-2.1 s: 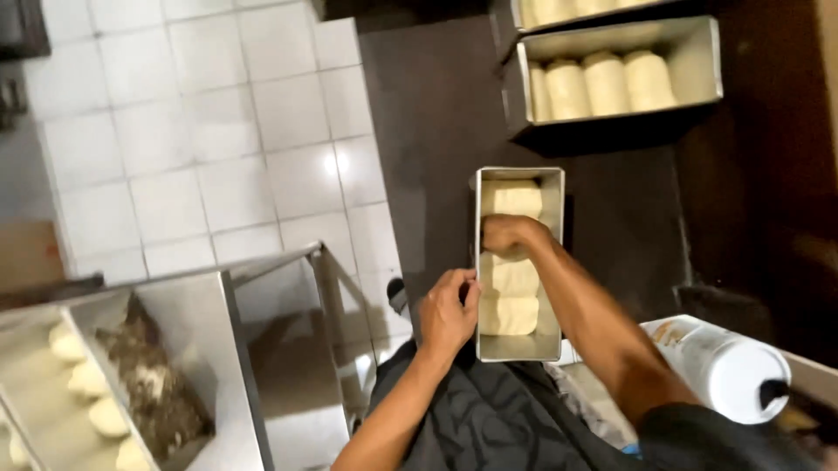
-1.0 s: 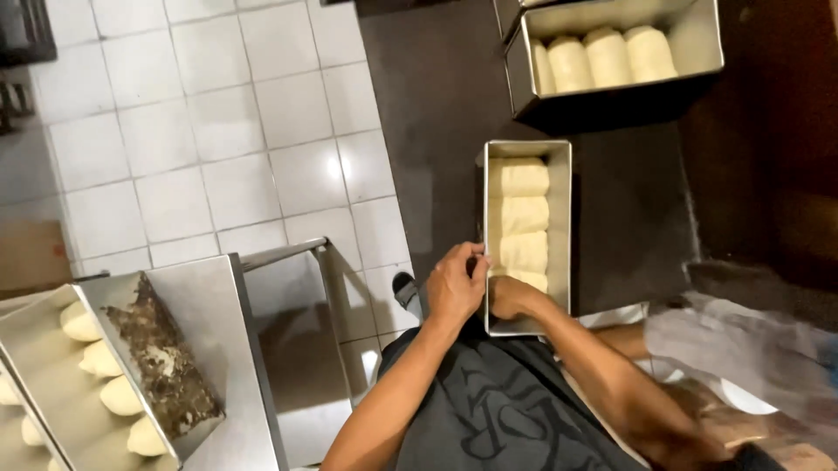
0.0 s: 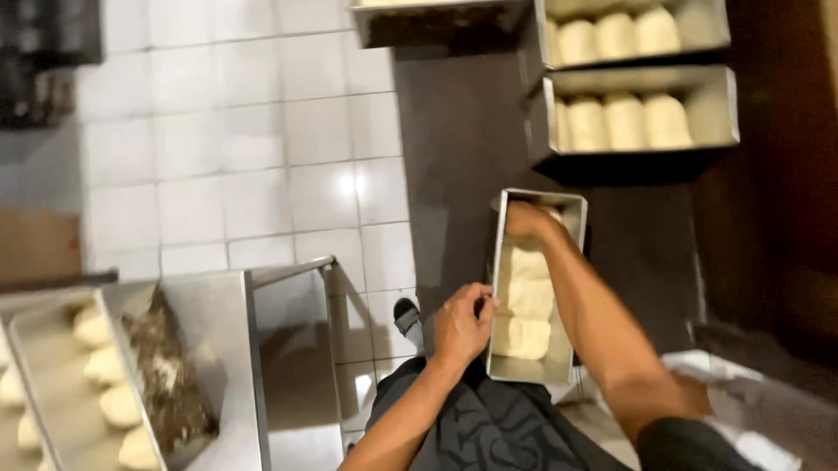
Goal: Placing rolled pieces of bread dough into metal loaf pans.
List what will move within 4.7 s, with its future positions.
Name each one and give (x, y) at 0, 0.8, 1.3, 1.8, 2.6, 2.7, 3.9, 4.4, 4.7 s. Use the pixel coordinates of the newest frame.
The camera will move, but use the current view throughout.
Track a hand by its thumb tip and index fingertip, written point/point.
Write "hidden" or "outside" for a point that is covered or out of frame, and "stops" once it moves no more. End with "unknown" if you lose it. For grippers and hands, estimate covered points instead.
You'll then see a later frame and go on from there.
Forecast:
metal loaf pan with dough rolls: (537, 287) (533, 264) (512, 255) (527, 258) (523, 260) (530, 255) (518, 252) (522, 272) (535, 278)
left hand: (494, 300)/(488, 295) (505, 265)/(508, 232) (525, 215)/(528, 212) (485, 274)/(482, 267) (484, 288)/(479, 283) (485, 286)/(481, 281) (485, 275)/(479, 272) (486, 295)/(480, 293) (490, 300)/(486, 296)
right hand: (497, 230)/(497, 224) (493, 323)/(492, 322) (515, 308)/(510, 309) (535, 228)/(526, 226) (497, 211)/(494, 211) (491, 211)/(488, 209) (490, 305)/(486, 302) (497, 249)/(490, 242) (498, 225)/(497, 219)

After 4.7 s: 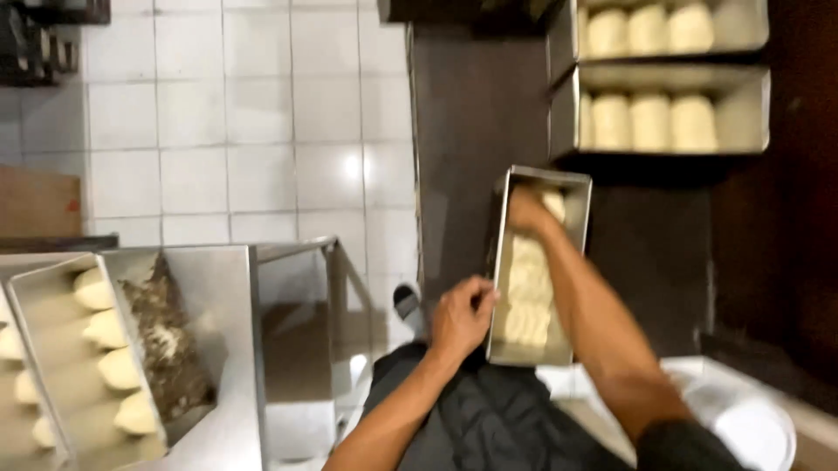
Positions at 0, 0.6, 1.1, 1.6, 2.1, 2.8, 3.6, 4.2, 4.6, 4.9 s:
metal loaf pan with dough rolls: (538, 266) (525, 253) (527, 240) (522, 234) (524, 249) (520, 265) (544, 271) (543, 255) (554, 230) (543, 225)
left hand: (491, 287)/(487, 283) (483, 281)/(477, 278) (482, 277)/(474, 275) (480, 269)/(471, 268) (484, 277)/(474, 276) (476, 288)/(469, 288) (551, 242)/(563, 221) (517, 222)/(513, 214) (506, 244)/(500, 243) (507, 243)/(498, 243)
right hand: (498, 207)/(497, 200) (516, 220)/(516, 223) (517, 266)/(527, 269) (517, 305)/(519, 306) (489, 288)/(490, 285) (487, 208)/(487, 208) (563, 290)/(558, 303) (592, 294)/(585, 296) (588, 183)/(582, 183) (506, 206)/(506, 209)

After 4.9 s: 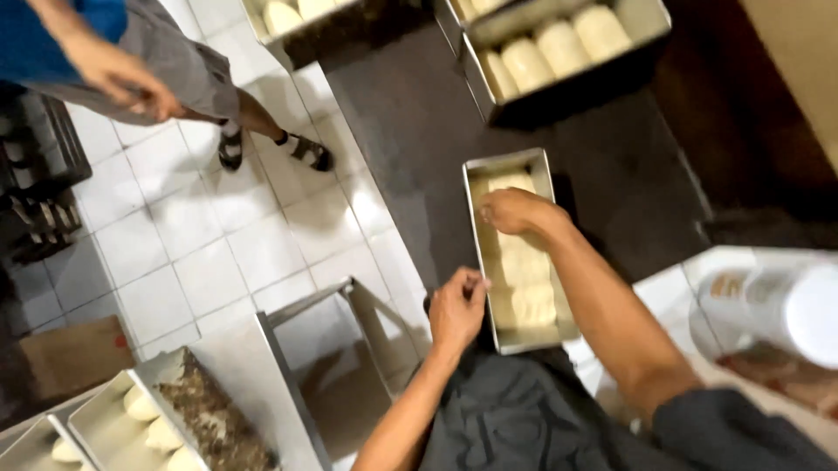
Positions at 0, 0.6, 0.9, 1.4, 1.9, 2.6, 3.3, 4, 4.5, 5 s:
metal loaf pan with dough rolls: (519, 251) (525, 252) (524, 248) (526, 256) (529, 263) (512, 259) (526, 261) (513, 265) (509, 277) (510, 274)
left hand: (485, 277)/(478, 277) (488, 282)/(480, 282) (488, 281)/(482, 280) (487, 282)/(480, 280) (490, 285)/(482, 284) (479, 286)/(473, 288) (483, 295)/(477, 294) (479, 299)/(473, 299) (473, 307)/(465, 280) (501, 239)/(518, 221)
right hand: (499, 225)/(501, 227) (503, 251)/(505, 251) (502, 292)/(505, 292) (514, 314)/(515, 312) (508, 249)/(505, 247) (528, 213)/(532, 215) (550, 305)/(556, 306) (506, 270)/(509, 263) (497, 213)/(499, 212) (550, 330)/(556, 335)

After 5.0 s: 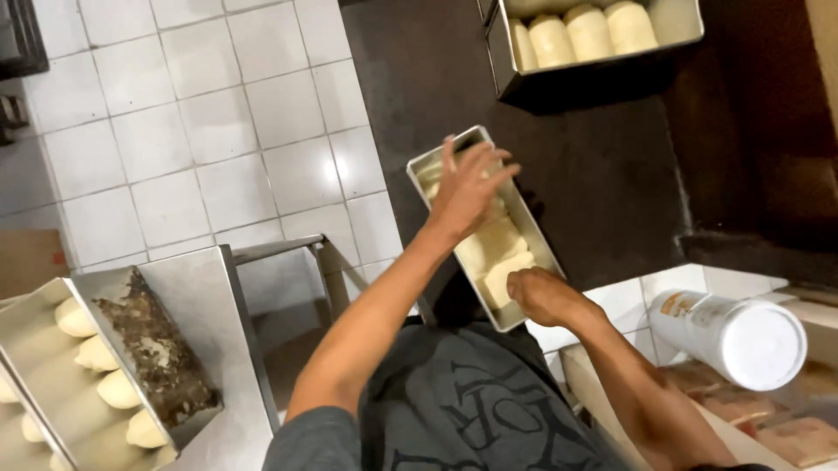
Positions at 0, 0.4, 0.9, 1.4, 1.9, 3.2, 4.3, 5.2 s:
metal loaf pan with dough rolls: (486, 228) (477, 223) (485, 242) (478, 244) (479, 239) (353, 387) hidden hidden
metal loaf pan with dough rolls: (592, 35) (592, 35) (592, 35) (592, 35) (592, 35) hidden (539, 67) (402, 252)
left hand: (484, 190)/(503, 173) (445, 241)/(437, 230) (445, 256)/(444, 250) (440, 254)/(436, 243) (447, 250)/(436, 241) (327, 421)/(318, 422) (236, 412)/(211, 419) (367, 308)/(353, 283)
right hand: (515, 286)/(519, 292) (461, 258)/(461, 252) (446, 205)/(445, 202) (471, 236)/(467, 232) (479, 304)/(482, 300) (482, 257)/(486, 263) (433, 109)/(459, 68) (435, 330)/(442, 321)

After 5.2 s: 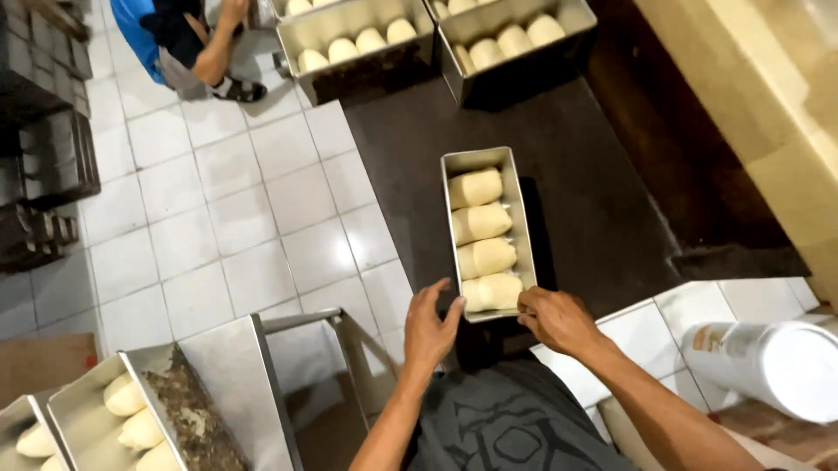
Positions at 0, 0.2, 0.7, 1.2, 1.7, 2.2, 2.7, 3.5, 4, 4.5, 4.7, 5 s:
metal loaf pan with dough rolls: (488, 235) (498, 240) (496, 241) (495, 253) (482, 252) (488, 253) (487, 267) (477, 262) (483, 253) (476, 256) (468, 254) (477, 263)
left hand: (459, 298)/(444, 279) (473, 302)/(461, 286) (479, 315)/(468, 301) (486, 335)/(476, 323) (493, 330)/(480, 320) (492, 334)/(478, 324) (492, 342)/(480, 331) (478, 342)/(469, 329) (481, 334)/(468, 322) (481, 330)/(467, 320) (477, 331)/(465, 323) (481, 338)/(467, 329)
right hand: (522, 317)/(526, 308) (528, 317)/(535, 309) (492, 236)/(488, 240) (501, 274)/(505, 275) (520, 331)/(521, 331) (488, 278)/(486, 273) (474, 233)/(477, 228) (518, 274)/(516, 273) (512, 303)/(521, 305) (498, 341)/(497, 336) (491, 332)/(494, 329) (482, 291)/(479, 289)

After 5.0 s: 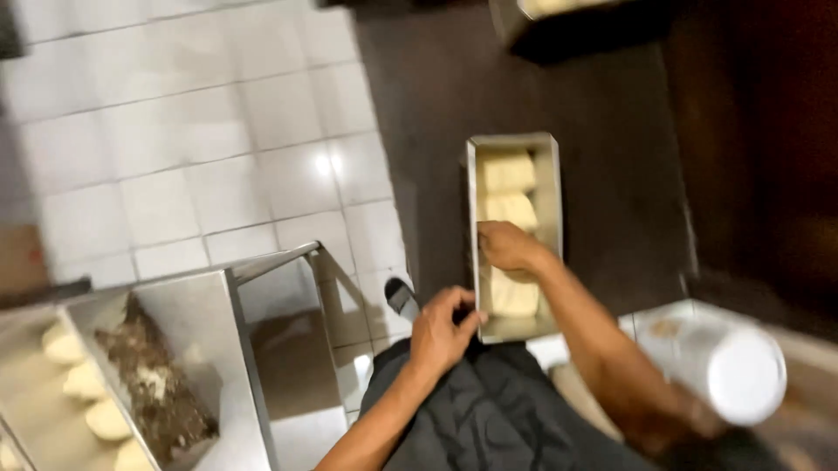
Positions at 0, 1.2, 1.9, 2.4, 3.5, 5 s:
left hand: (485, 308)/(470, 295) (541, 190)/(557, 180) (457, 223)/(453, 216) (478, 266)/(472, 261) (480, 272)/(473, 264) (480, 272)/(474, 269)
right hand: (478, 247)/(475, 244) (473, 238)/(469, 227) (540, 230)/(548, 231) (478, 233)/(469, 222) (497, 224)/(491, 219) (486, 244)/(489, 243)

